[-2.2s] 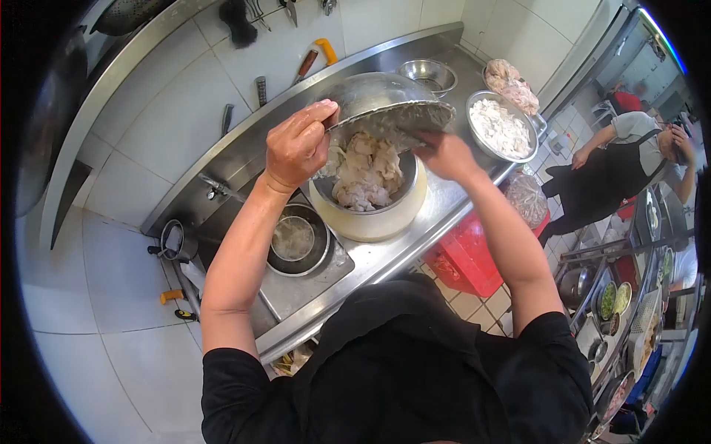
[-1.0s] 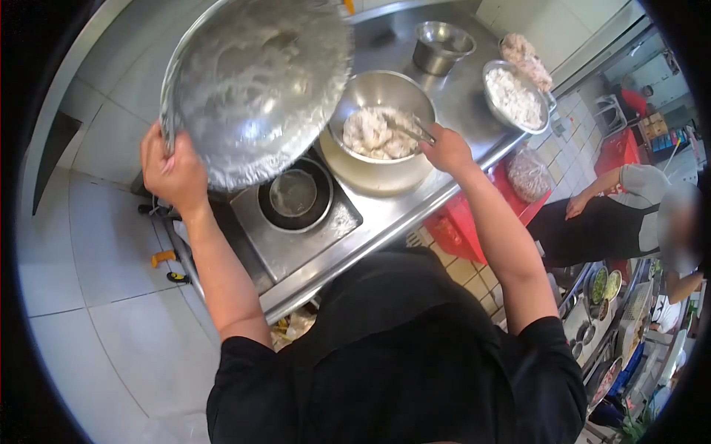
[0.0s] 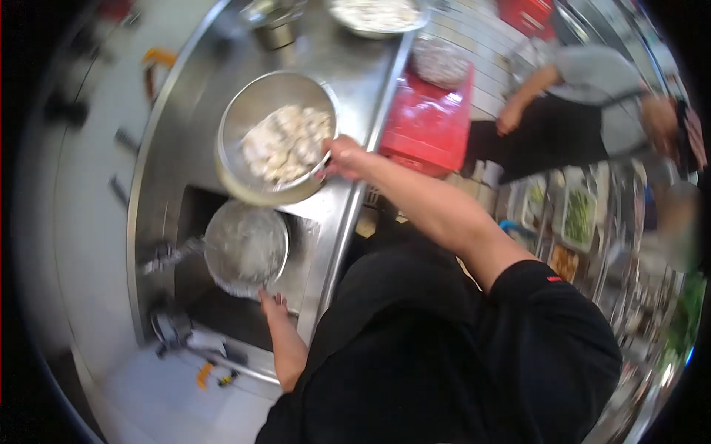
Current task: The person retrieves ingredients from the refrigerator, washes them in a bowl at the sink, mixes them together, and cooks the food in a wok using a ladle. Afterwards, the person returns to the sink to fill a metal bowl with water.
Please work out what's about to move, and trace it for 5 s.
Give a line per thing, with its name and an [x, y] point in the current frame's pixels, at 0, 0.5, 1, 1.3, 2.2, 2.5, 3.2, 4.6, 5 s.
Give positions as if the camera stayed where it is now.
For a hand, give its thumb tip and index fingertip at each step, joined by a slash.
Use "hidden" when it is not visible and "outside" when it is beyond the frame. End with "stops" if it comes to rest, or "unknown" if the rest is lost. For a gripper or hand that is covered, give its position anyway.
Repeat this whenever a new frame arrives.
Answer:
wide shallow steel basin: [246, 246] [194, 223] hidden hidden hidden hidden hidden hidden hidden
deep steel mixing bowl: [278, 131] [241, 113] [330, 116] [342, 116] [538, 396] [597, 383] [612, 410] [611, 398] [589, 408]
metal tongs: [309, 155] [331, 171] [355, 180] [358, 175] [484, 390] [543, 373] [573, 409] [574, 370] [539, 363]
pale marinated raw meat pieces: [287, 144] [291, 141] [340, 149] [350, 152] [507, 378] [562, 366] [586, 401] [584, 372] [548, 369]
left hand: [259, 287]/[265, 291] [185, 259]/[183, 270] [192, 152]/[187, 150] [223, 95]/[222, 96] [325, 55]/[322, 63] [406, 75]/[397, 82] [427, 175]/[426, 177] [384, 414]/[382, 409] [374, 388]/[373, 387]
right hand: [320, 147]/[317, 151] [342, 178]/[336, 175] [370, 195]/[362, 191] [364, 194]/[359, 193] [457, 404]/[461, 392] [523, 391]/[523, 380] [560, 424]/[557, 414] [582, 384]/[575, 380] [558, 376]/[547, 370]

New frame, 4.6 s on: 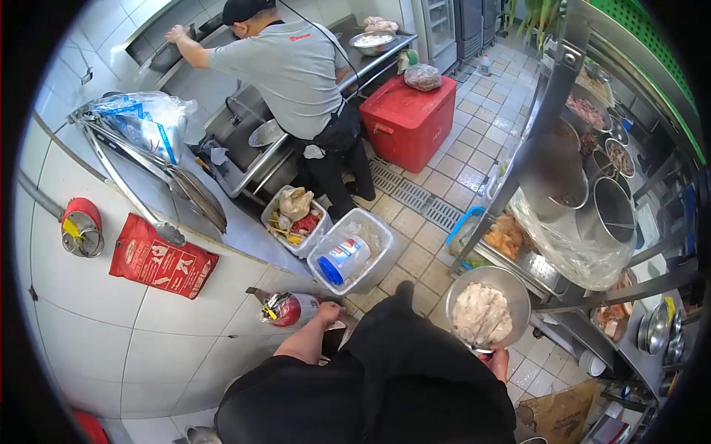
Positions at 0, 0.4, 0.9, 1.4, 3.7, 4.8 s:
deep steel mixing bowl: [488, 309] [439, 274] [425, 196] [482, 129] hidden hidden
metal tongs: [484, 327] [442, 291] [428, 205] [482, 135] hidden hidden
pale marinated raw meat pieces: [482, 314] [437, 280] [421, 200] [478, 129] hidden hidden
left hand: [345, 312]/[345, 313] [347, 275]/[347, 277] [318, 245]/[319, 246] [301, 273]/[302, 275] [399, 359]/[403, 357] [506, 403]/[505, 403]
right hand: [495, 344]/[490, 344] [456, 305]/[453, 307] [437, 224]/[429, 225] [480, 146]/[475, 145] [416, 217]/[417, 218] [373, 348]/[377, 344]

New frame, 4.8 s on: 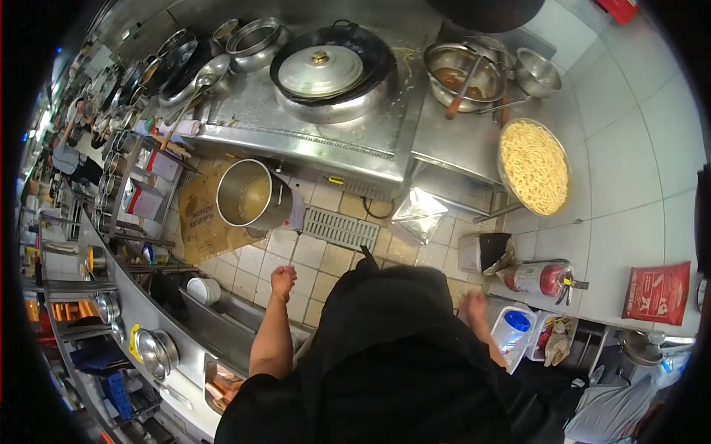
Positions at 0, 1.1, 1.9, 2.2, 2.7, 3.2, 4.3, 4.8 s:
aluminium wok lid with brass knob: [320, 70] [320, 70] [248, 47] [229, 106] [245, 121] stops
long-handled steel ladle: [465, 84] [491, 79] [399, 81] [358, 95] [350, 90] [358, 63] [376, 82] [347, 87]
left hand: [292, 269]/[294, 270] [303, 76]/[300, 72] [234, 44]/[229, 47] [222, 94]/[212, 98] [243, 113]/[237, 113] [280, 99]/[278, 91] [301, 106]/[301, 103] [301, 107]/[301, 105]
right hand: [474, 290]/[470, 293] [476, 102]/[479, 106] [394, 135]/[402, 133] [380, 132]/[386, 117] [362, 123]/[368, 107] [356, 83]/[366, 79] [402, 109]/[401, 88] [361, 116]/[365, 102]

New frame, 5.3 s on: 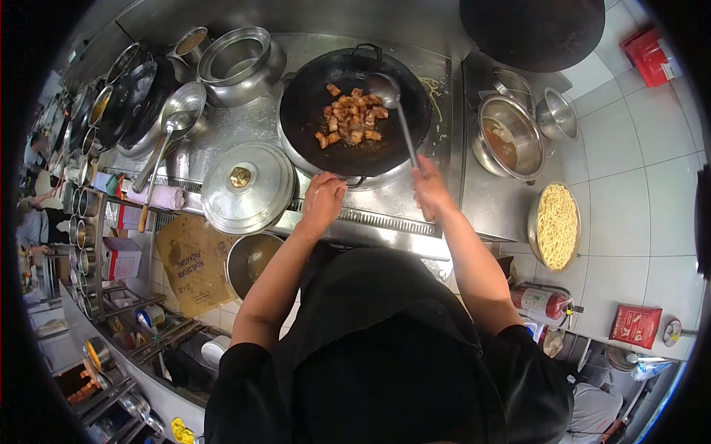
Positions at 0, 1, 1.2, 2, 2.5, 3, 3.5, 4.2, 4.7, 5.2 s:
long-handled steel ladle: [402, 128] [364, 164] [371, 155] [362, 111] [398, 157] [431, 191] [396, 159] [400, 148] [398, 173] [407, 140]
browned pork chunks: [351, 117] [352, 117] [351, 113] [352, 116] [359, 123] [363, 126] [353, 116] [353, 126] stops
right hand: [416, 171]/[420, 158] [404, 219]/[403, 195] [408, 212]/[408, 188] [394, 153]/[395, 132] [446, 217]/[442, 191] [474, 244]/[470, 217] [429, 218]/[429, 194] [428, 210]/[430, 191] [438, 233]/[438, 207] [432, 200]/[435, 175]

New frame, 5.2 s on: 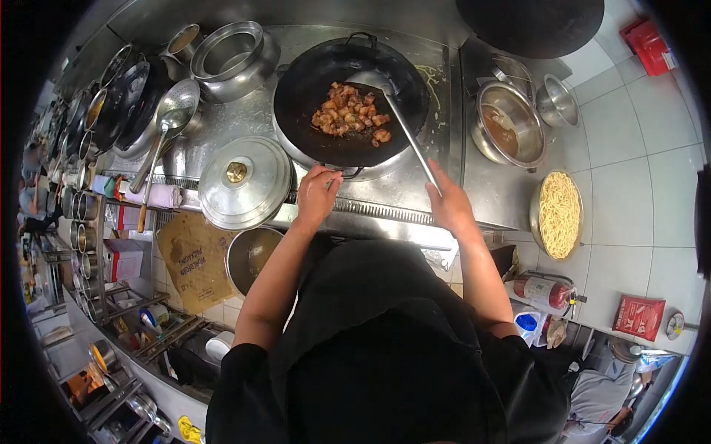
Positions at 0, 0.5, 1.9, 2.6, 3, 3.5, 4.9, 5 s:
long-handled steel ladle: [403, 128] [388, 133] [378, 130] [390, 146] [377, 133] [348, 129] [368, 115] [364, 118]
right hand: [431, 188]/[433, 162] [427, 189]/[424, 164] [412, 187]/[413, 161] [429, 203]/[427, 179] [416, 197]/[415, 171] [395, 182]/[388, 158] [422, 175]/[413, 149] [422, 173]/[410, 148]

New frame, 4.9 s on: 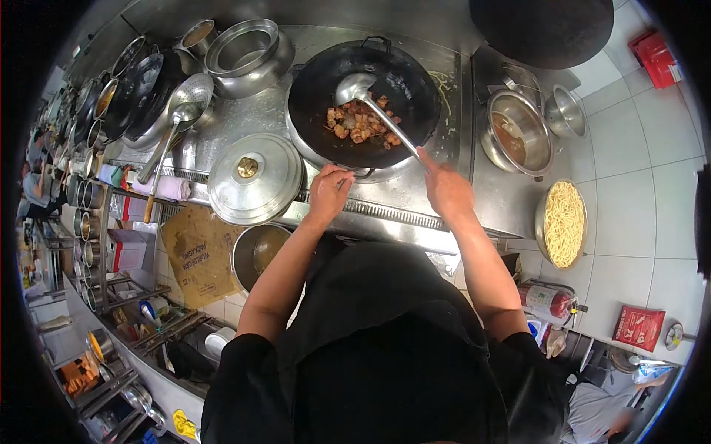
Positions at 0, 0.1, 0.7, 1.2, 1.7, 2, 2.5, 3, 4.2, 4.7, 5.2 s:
long-handled steel ladle: [382, 117] [378, 120] [389, 125] [399, 137] [389, 133] [406, 111] [400, 102] [392, 110] [412, 120] [437, 138] [442, 122]
right hand: [433, 178]/[425, 152] [433, 176]/[422, 151] [446, 187]/[434, 161] [457, 195]/[443, 171] [440, 188]/[432, 164] [436, 166]/[436, 141] [420, 154]/[423, 133] [418, 153]/[418, 132] [438, 169]/[438, 147] [477, 204]/[476, 181] [456, 189]/[461, 166]

